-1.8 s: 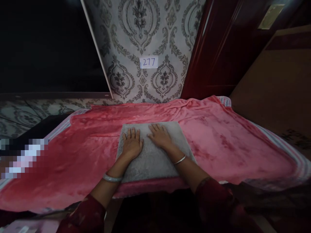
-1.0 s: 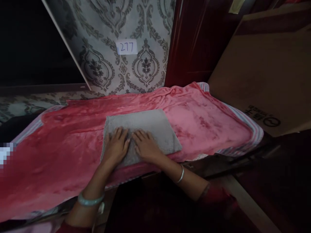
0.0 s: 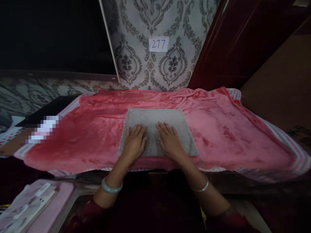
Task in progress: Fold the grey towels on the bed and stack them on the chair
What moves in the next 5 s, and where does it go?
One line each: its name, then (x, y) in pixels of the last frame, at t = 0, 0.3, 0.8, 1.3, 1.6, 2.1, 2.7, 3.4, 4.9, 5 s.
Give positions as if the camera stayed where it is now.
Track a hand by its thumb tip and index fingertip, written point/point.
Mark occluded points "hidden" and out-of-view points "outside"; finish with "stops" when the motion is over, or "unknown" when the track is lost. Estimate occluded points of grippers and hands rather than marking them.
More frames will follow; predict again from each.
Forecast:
grey towel: (156, 131) (156, 131) (156, 131) (156, 131) (156, 131) (156, 131) (156, 131) (155, 132) (158, 111) (156, 119)
left hand: (143, 136)/(143, 127) (134, 140)/(133, 130) (133, 142)/(133, 131) (136, 126)/(136, 117) (136, 127)/(136, 119) (137, 126)/(137, 117) (140, 145)/(139, 133) (127, 131)/(123, 124) unknown
right hand: (162, 136)/(157, 125) (140, 137)/(136, 126) (172, 136)/(174, 127) (139, 121)/(135, 114) (151, 118)/(152, 112) (173, 118)/(176, 111) (158, 146)/(160, 134) (188, 138)/(190, 129) (196, 118)/(195, 113) (194, 124)/(191, 121)

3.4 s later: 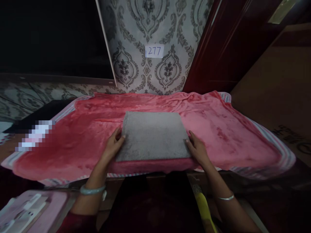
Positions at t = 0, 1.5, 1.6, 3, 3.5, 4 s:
grey towel: (154, 135) (156, 114) (155, 122) (154, 138) stops
right hand: (186, 140)/(187, 131) (192, 120)/(191, 116) (191, 127)/(188, 123) (168, 130)/(171, 122) (167, 130)/(170, 122) (162, 128)/(164, 120)

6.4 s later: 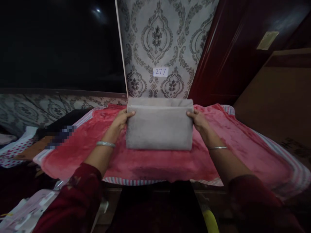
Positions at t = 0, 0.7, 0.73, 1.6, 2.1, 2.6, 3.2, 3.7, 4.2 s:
grey towel: (159, 124) (158, 141) stops
right hand: (185, 114)/(186, 112) (189, 149)/(185, 147) (191, 148)/(186, 147) (168, 135)/(171, 128) (144, 128)/(141, 123) (172, 128)/(176, 123) (150, 148)/(150, 139) (185, 141)/(186, 137) (178, 137)/(179, 139)

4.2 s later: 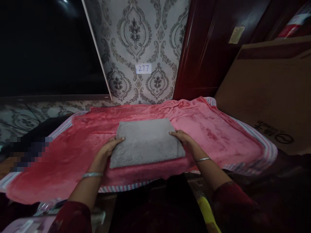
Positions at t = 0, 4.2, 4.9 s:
grey towel: (146, 142) outside outside
left hand: (127, 139)/(124, 137) outside unknown

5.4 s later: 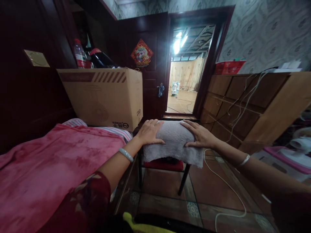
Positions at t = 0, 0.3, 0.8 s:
left hand: (164, 144)/(163, 122) (153, 151)/(154, 126) (81, 228)/(86, 196)
right hand: (184, 146)/(179, 123) (184, 147)/(180, 125) (169, 141)/(165, 124)

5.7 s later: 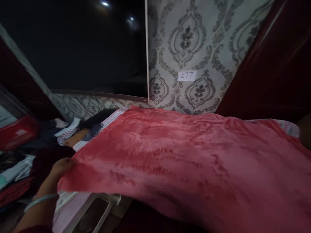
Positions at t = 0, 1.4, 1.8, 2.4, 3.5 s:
pink fleece blanket: (185, 155) (178, 144) (175, 143) hidden (181, 139)
left hand: (76, 150)/(70, 160) (127, 112)/(125, 113) (123, 109)/(123, 107) unknown

